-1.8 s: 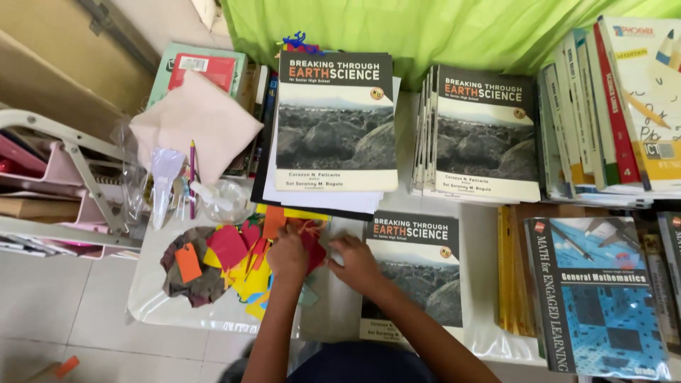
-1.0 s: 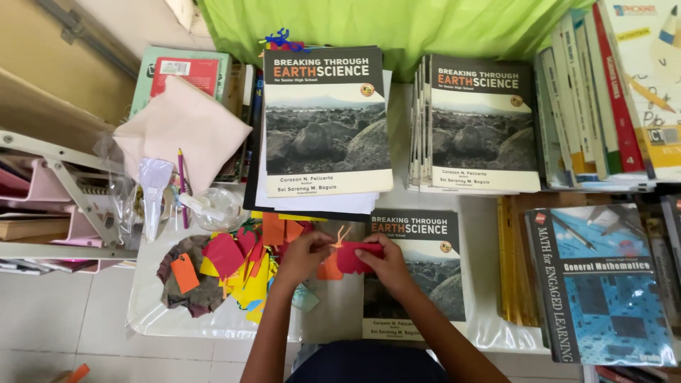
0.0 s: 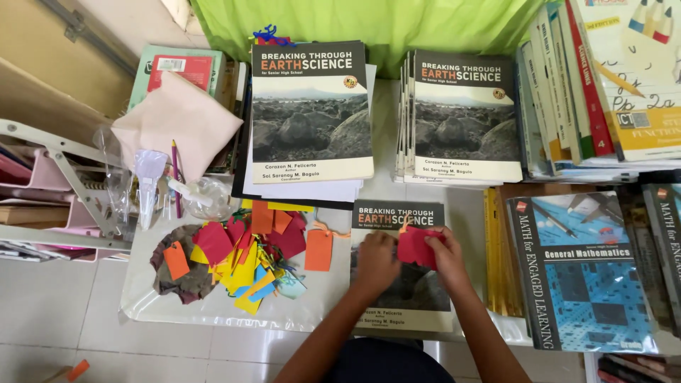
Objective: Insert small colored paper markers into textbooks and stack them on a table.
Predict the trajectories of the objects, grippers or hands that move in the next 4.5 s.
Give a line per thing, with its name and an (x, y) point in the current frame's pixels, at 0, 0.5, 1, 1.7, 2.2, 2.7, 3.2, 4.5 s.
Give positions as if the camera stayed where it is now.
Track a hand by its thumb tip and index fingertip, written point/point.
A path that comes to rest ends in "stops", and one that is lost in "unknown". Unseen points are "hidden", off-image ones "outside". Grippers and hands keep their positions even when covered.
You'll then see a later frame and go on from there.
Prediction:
Earth Science textbook: (400, 266) (402, 264) (405, 265) (373, 288) (387, 297) (412, 292) (412, 286) (319, 130)
red paper marker with string: (418, 246) (459, 230) (428, 220) (393, 235) (378, 231) (276, 34) stops
left hand: (401, 256)/(395, 244) (458, 268)/(419, 220) (375, 275)/(381, 251) (300, 294)/(298, 280) (336, 301)/(340, 278) (376, 284)/(347, 258) (379, 282)/(360, 256) (272, 150)/(254, 121)
right hand: (430, 238)/(427, 233) (470, 225)/(469, 220) (441, 214)/(440, 211) (400, 227)/(402, 223) (384, 222)/(386, 216) (431, 216)/(417, 212) (435, 234)/(457, 223) (362, 134)/(364, 115)

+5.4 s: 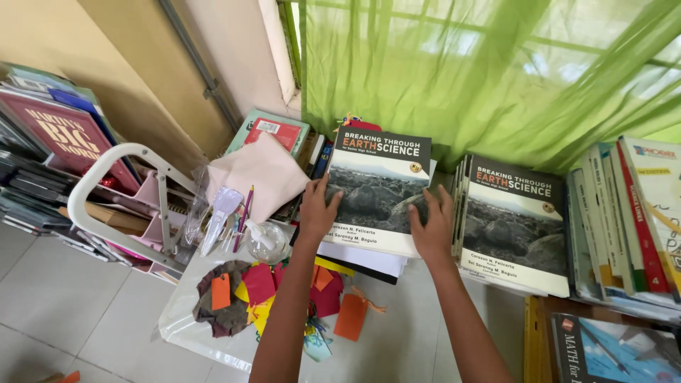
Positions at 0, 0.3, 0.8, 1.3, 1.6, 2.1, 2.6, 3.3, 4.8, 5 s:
Earth Science textbook: (515, 223) (515, 223) (515, 223) (519, 233) (493, 263) (455, 343) (436, 353) stops
orange paper marker with string: (351, 316) (351, 316) (351, 316) (351, 316) (351, 316) (351, 316) (351, 316) (377, 333) (511, 349) (511, 349)
left hand: (340, 194)/(325, 174) (342, 190)/(326, 173) (352, 200)/(337, 174) (478, 252)/(462, 228) (468, 249)/(451, 229) (427, 337)/(430, 298) (397, 342)/(390, 311) (368, 312)/(368, 305) outside/(474, 334) (480, 372)/(474, 344)
right hand: (411, 206)/(426, 190) (411, 215)/(428, 192) (438, 225)/(452, 208) (463, 268)/(481, 235) (454, 316)/(467, 272) (503, 298)/(509, 296) (470, 321)/(502, 309) (380, 312)/(376, 304) (511, 340)/(523, 332) (510, 339)/(522, 330)

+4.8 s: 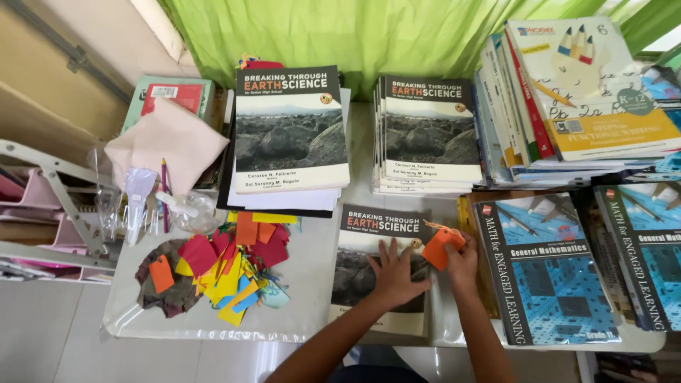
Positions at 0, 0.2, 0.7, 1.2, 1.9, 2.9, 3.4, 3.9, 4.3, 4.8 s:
Earth Science textbook: (381, 270) (379, 274) (376, 286) (350, 301) (384, 289) (395, 297) (405, 306) (378, 227) (322, 159) (288, 124)
orange paper marker with string: (442, 248) (441, 248) (404, 257) (374, 255) (354, 230) (251, 58) stops
left hand: (432, 286)/(411, 245) (418, 275)/(411, 254) (341, 291)/(349, 261) (274, 309)/(274, 287) (352, 306)/(358, 251) (366, 270)/(337, 245) (377, 303)/(365, 259) (337, 225)/(320, 187) (277, 169)/(262, 143) (245, 129)/(226, 110)
right hand: (447, 242)/(457, 232) (447, 241)/(456, 230) (410, 253)/(417, 238) (378, 251)/(383, 231) (364, 223)/(356, 222) (413, 247)/(430, 235) (417, 244)/(429, 238) (420, 219)/(417, 195) (359, 156)/(365, 139) (316, 120)/(335, 101)

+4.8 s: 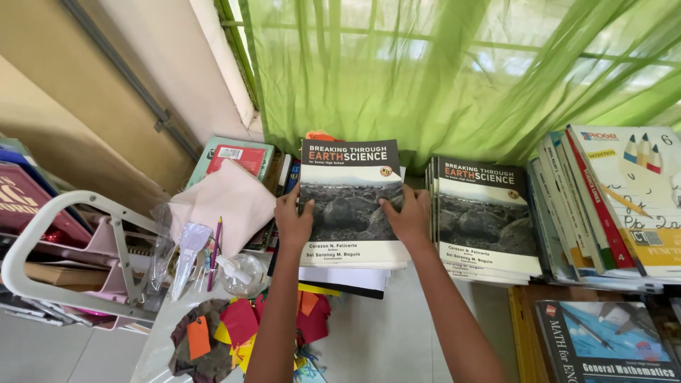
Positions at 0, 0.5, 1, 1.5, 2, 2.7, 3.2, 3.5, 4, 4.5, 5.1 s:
Earth Science textbook: (486, 216) (486, 216) (490, 234) (483, 272) (451, 365) (415, 378) (404, 372) stops
red paper marker with string: (239, 321) (239, 321) (239, 321) (239, 321) (239, 321) (239, 321) (239, 321) (239, 321) (243, 328) (312, 330) (440, 382)
left hand: (312, 203)/(297, 184) (338, 202)/(321, 174) (452, 264)/(443, 240) (449, 286)/(437, 262) outside/(405, 358) outside/(363, 362) outside/(327, 361) (234, 364)/(224, 347) (210, 354)/(203, 342) (284, 322)/(284, 323) (429, 356)/(428, 353)
right hand: (382, 202)/(401, 186) (419, 212)/(430, 198) (448, 291)/(467, 254) (489, 312)/(505, 292) (496, 337)/(502, 327) (451, 364)/(462, 337) (360, 355)/(361, 339) (264, 344)/(262, 332) (228, 335)/(226, 327) (311, 333)/(313, 320) (441, 360)/(438, 350)

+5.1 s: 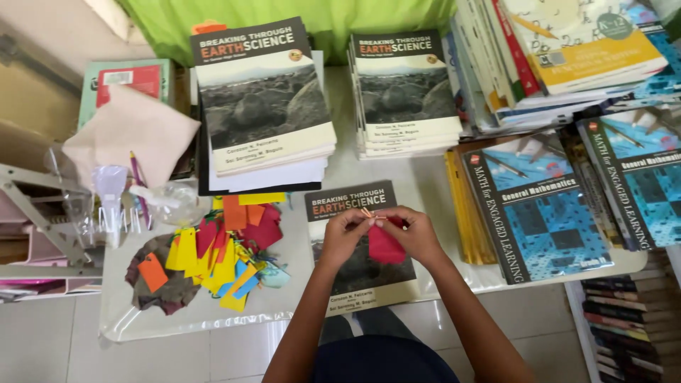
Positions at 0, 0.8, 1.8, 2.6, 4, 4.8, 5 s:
Earth Science textbook: (360, 248) (360, 248) (380, 271) (354, 276) (377, 265) (382, 266) (393, 269)
red paper marker with string: (386, 243) (385, 233) (396, 216) (340, 214) (342, 203) (357, 194) (320, 154)
left hand: (371, 223)/(371, 221) (371, 216)/(370, 215) (346, 268)/(337, 230) (300, 264)/(291, 231) (351, 231)/(324, 204) (357, 253)/(336, 213) (373, 267)/(358, 222)
right hand: (380, 222)/(377, 214) (388, 235)/(391, 210) (393, 225)/(399, 199) (338, 232)/(335, 185) (340, 204)/(341, 201) (351, 193)/(353, 189) (372, 186)/(377, 186)

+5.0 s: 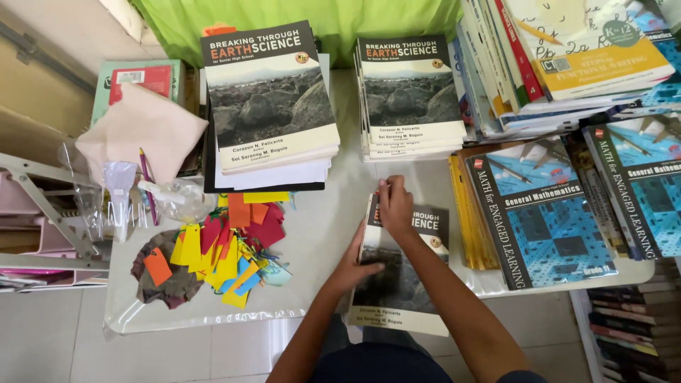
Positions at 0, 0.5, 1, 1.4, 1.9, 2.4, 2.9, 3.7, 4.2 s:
Earth Science textbook: (400, 266) (385, 227) (282, 112) (267, 92) (268, 93) (272, 88) (266, 91) stops
Earth Science textbook: (410, 89) (410, 89) (410, 89) (410, 89) (410, 89) (410, 89) (401, 93) (409, 133) (393, 202)
red paper marker with string: (331, 152) (221, 24) stops
left hand: (380, 264)/(366, 219) (355, 238)/(332, 183) (238, 121)/(205, 94) (225, 89)/(201, 74) (220, 83)/(200, 61) (229, 81)/(193, 55) (386, 109)/(376, 77) (379, 165)/(369, 129) (350, 226)/(348, 192)
right hand: (381, 183)/(386, 183) (445, 148)/(450, 142) (330, 100)/(328, 76) (309, 83)/(316, 56) (312, 89)/(321, 65) (322, 80)/(326, 67) (371, 156)/(390, 109) (454, 152)/(466, 137) (435, 176)/(439, 160)

